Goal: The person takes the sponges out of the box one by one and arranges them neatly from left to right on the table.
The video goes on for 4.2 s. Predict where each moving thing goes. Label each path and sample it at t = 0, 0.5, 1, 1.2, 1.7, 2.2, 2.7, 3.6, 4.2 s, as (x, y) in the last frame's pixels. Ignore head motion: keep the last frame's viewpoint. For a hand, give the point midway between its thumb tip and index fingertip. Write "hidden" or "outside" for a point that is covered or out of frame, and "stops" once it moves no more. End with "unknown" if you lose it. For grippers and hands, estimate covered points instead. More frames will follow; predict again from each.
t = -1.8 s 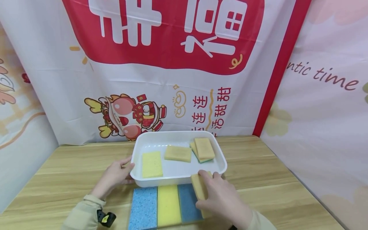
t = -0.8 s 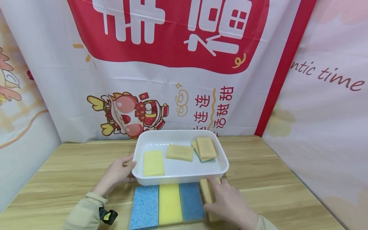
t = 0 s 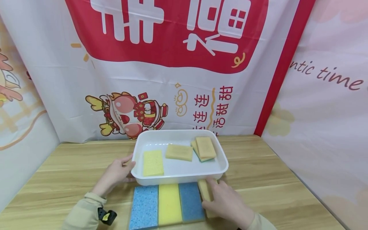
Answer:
right hand: (202, 190) (203, 195) (204, 197) (205, 198) (206, 196) (205, 196) (204, 195) (205, 194) (206, 191)

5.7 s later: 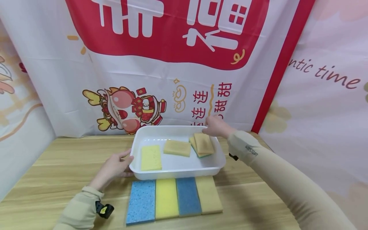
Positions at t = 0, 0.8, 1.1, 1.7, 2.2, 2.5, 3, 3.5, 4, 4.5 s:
right hand: (201, 130) (191, 135) (191, 133) (191, 136) (190, 142) (190, 144) stops

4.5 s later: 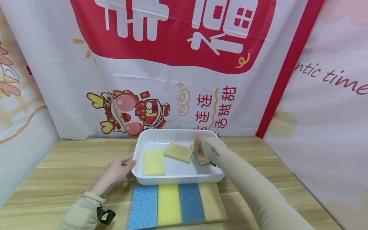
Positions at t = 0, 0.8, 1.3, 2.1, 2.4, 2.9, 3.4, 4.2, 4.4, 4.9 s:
tan sponge: (204, 153) (203, 153) (203, 154) (203, 153) (203, 152) (206, 148) (210, 145) (208, 157) (209, 160) (215, 170)
right hand: (195, 149) (195, 150) (194, 150) (195, 150) (195, 148) (198, 146) (200, 140) (197, 150) (199, 153) (206, 166)

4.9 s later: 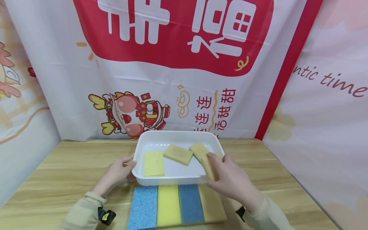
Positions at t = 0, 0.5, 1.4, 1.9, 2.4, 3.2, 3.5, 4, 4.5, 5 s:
tan sponge: (214, 171) (225, 183) (232, 200) stops
right hand: (205, 167) (217, 177) (225, 191) (225, 189) (223, 190) (225, 193) stops

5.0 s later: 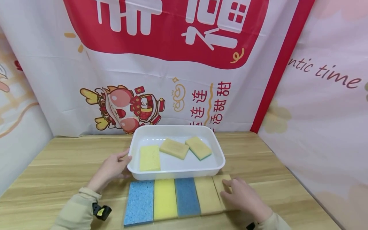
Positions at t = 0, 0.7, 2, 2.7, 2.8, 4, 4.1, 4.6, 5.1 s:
left hand: (129, 153) (128, 153) (128, 153) (129, 152) (130, 149) (130, 143) stops
right hand: (220, 187) (219, 187) (195, 144) (190, 140) (190, 140) (188, 148) stops

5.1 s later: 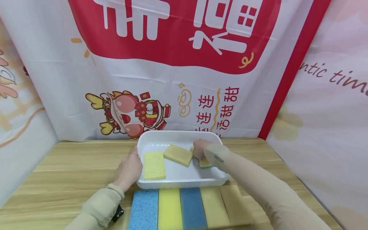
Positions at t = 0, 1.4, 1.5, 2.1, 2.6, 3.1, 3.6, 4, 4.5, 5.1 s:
yellow sponge with green backing: (204, 158) (204, 158) (205, 158) (208, 153) (211, 151) (215, 150) (220, 156) (224, 160) (229, 167) (250, 177)
right hand: (196, 156) (196, 157) (196, 157) (199, 151) (203, 149) (204, 146) (210, 148) (214, 152) (221, 158) (241, 168)

